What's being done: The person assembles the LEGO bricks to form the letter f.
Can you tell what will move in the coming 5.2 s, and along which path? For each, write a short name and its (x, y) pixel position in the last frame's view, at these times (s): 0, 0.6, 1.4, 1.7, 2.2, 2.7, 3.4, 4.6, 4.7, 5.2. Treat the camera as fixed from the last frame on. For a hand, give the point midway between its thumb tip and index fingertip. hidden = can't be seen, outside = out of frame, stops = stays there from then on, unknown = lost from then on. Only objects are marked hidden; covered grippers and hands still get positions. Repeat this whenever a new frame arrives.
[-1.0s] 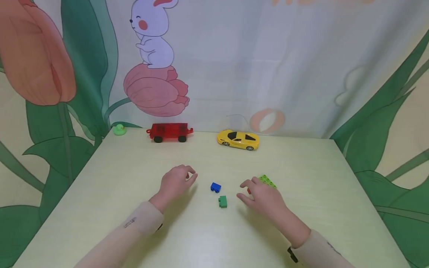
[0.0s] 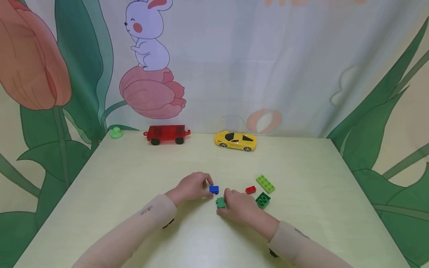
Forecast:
small green brick: (221, 203) (220, 201) (216, 202) (216, 201) (217, 203) (215, 185) (210, 187) stops
right hand: (221, 201) (222, 200) (218, 194) (217, 197) (218, 198) (216, 183) (212, 183) stops

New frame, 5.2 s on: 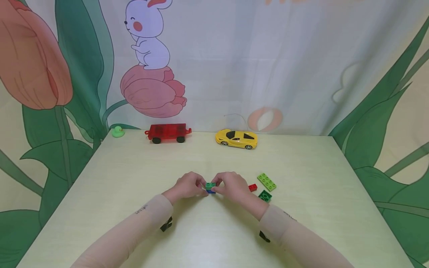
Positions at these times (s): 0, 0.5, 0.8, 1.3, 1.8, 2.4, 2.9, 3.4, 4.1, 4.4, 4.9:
lime green flat plate: (267, 182) (267, 182) (267, 182) (267, 182) (267, 182) (267, 182) (266, 182) (266, 182) (266, 181) (264, 178) (250, 173)
right hand: (212, 183) (212, 183) (212, 184) (212, 184) (214, 182) (216, 181) (242, 169) (259, 173) (264, 179) (262, 176) (249, 172)

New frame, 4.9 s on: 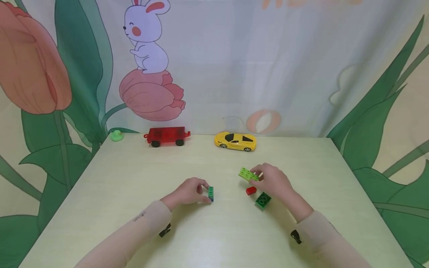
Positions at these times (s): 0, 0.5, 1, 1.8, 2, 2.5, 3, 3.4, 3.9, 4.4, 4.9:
lime green flat plate: (249, 175) (230, 176) (220, 182) (213, 189) stops
right hand: (248, 174) (230, 174) (221, 179) (214, 185) (214, 185) (214, 185) (214, 186) (215, 183) (236, 173) (246, 179) (247, 187)

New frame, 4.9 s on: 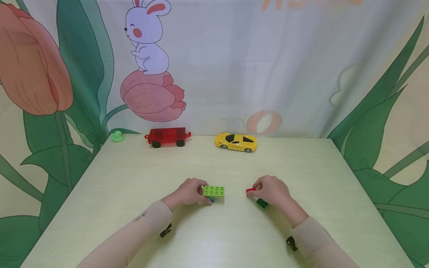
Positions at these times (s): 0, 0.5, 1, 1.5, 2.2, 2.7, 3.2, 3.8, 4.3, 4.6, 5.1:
small red brick: (251, 191) (252, 189) (246, 182) (231, 177) (215, 185) (213, 187) stops
right hand: (248, 187) (246, 187) (241, 178) (229, 174) (212, 181) (211, 184) (211, 184) (210, 185) (211, 185) (212, 183) (228, 169)

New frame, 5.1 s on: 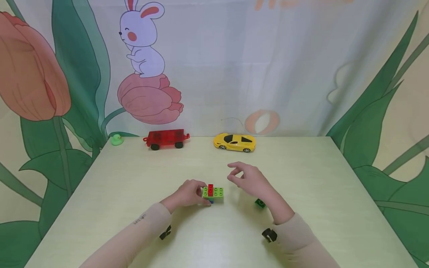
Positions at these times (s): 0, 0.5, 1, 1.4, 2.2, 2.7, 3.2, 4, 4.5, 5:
large dark green brick: (260, 203) (260, 203) (260, 200) (259, 200) (237, 182) (225, 178) (218, 179) (212, 185) stops
right hand: (226, 169) (243, 181) (253, 198) (256, 197) (235, 176) (229, 174) (221, 176) (215, 182) stops

